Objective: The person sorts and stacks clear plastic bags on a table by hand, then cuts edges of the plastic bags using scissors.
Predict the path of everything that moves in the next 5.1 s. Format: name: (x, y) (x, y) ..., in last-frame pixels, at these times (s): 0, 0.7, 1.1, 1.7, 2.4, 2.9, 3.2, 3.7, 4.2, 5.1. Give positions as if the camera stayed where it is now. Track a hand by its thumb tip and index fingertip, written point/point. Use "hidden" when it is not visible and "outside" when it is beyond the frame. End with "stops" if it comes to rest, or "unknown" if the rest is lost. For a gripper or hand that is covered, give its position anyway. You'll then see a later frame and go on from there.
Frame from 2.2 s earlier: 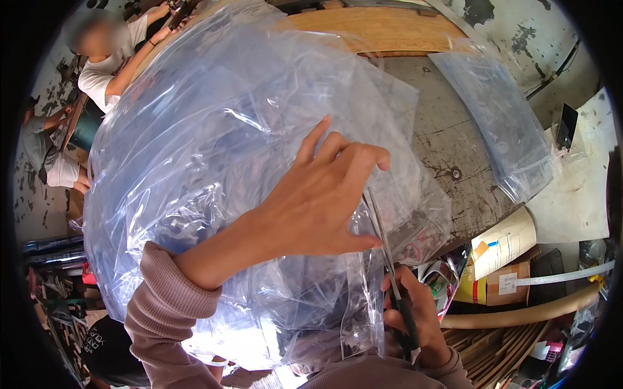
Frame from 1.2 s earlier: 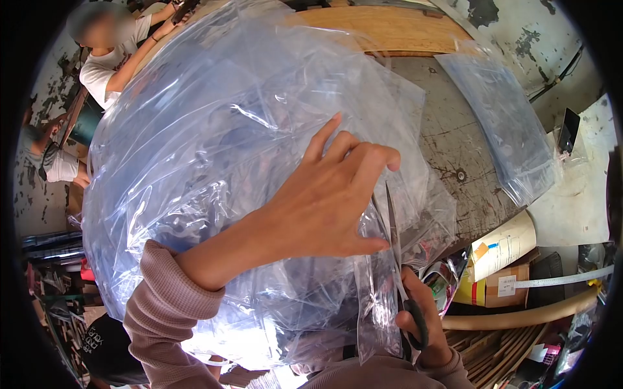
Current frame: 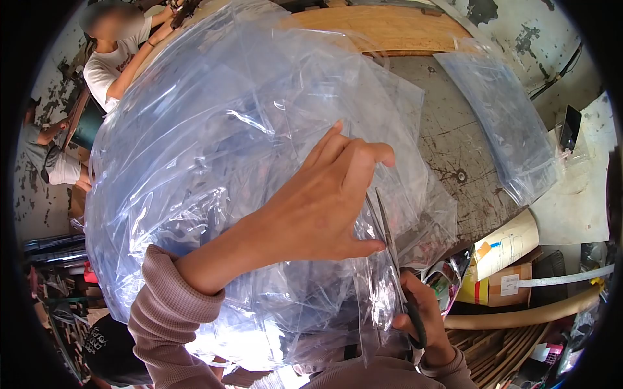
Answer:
black-handled metal scissors: (397, 275) (396, 275) (396, 279) (415, 281) (466, 192) stops
clear plastic bag: (282, 265) (282, 265) (278, 267) (278, 269) (292, 264) (282, 233) (277, 239) (275, 250) (270, 259) (261, 264)
left hand: (379, 241)/(387, 164) (368, 237)/(383, 155) (373, 241)/(383, 156) (375, 241)/(385, 156) (366, 259)/(374, 252) (363, 244)/(370, 245) (342, 221)/(348, 224) (334, 207)/(365, 174) (303, 179)/(312, 151) (293, 183)/(292, 166)
right hand: (384, 324)/(385, 289) (382, 328)/(387, 289) (381, 329)/(390, 289) (414, 332)/(418, 291) (460, 228)/(480, 209) (376, 272)/(382, 249) (377, 282)/(377, 256) (372, 240)/(378, 221) (380, 236)/(386, 235) (373, 251)/(381, 247)

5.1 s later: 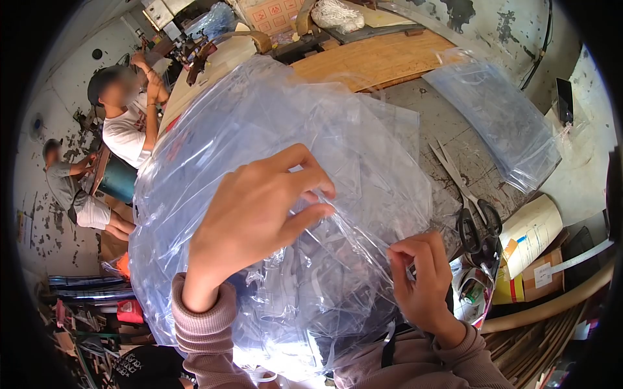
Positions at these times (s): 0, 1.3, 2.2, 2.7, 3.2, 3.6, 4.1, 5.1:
clear plastic bag: (302, 272) (305, 269) (302, 268) (304, 265) (313, 267) (277, 239) hidden hidden
clear plastic bag: hidden hidden hidden hidden hidden hidden (307, 254) (264, 271)
left hand: (320, 208)/(318, 195) (312, 189)/(322, 177) (317, 192)/(315, 178) (320, 188)/(322, 179) (302, 189)/(309, 179) (156, 154)/(152, 139) unknown
right hand: (391, 255)/(396, 249) (389, 257)/(393, 251) (391, 257)/(394, 251) (391, 257)/(395, 251) (402, 268)/(409, 261) (460, 281)/(465, 277) (479, 255)/(484, 248) (471, 232)/(482, 210)

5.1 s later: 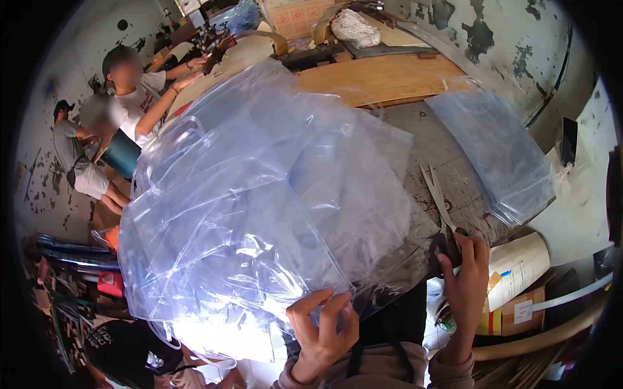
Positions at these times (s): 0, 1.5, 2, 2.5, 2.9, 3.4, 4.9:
black-handled metal scissors: (445, 219) (403, 307) (411, 302) (403, 318) (399, 321) (396, 316) (389, 309)
clear plastic bag: (238, 258) (262, 265) (271, 267) (270, 274) (264, 272) (273, 270) (272, 270)
left hand: (337, 310)/(342, 298) (344, 285)/(342, 275) (353, 281)/(346, 275) (358, 295)/(357, 282) (336, 273)/(336, 257) (337, 274)/(332, 259) (333, 261)/(332, 249)
right hand: (445, 257)/(460, 236) (385, 343)/(394, 318) (392, 342)/(398, 317) (387, 357)/(393, 332) (382, 362)/(390, 337) (393, 330)/(407, 308) (382, 329)/(395, 308)

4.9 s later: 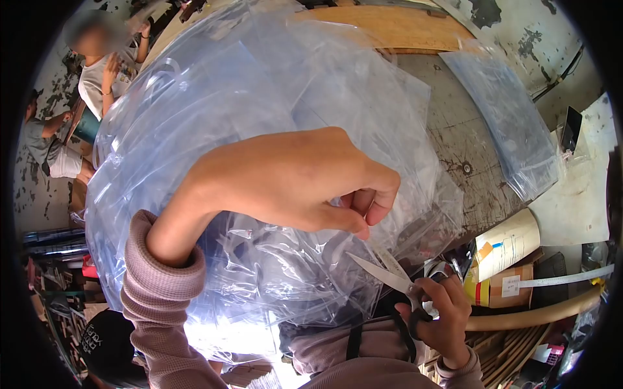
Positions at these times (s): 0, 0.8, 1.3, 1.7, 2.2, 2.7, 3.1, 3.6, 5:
black-handled metal scissors: (408, 286) (399, 286) (400, 285) (404, 287) (403, 286) (401, 284) (402, 286) (401, 283) (503, 217)
right hand: (398, 308)/(415, 284) (389, 336)/(392, 306) (394, 332)/(398, 302) (400, 334)/(403, 300) (405, 337)/(403, 299) (402, 339)/(399, 295) (403, 340)/(401, 295) (399, 336)/(403, 290) (472, 262)/(495, 224)

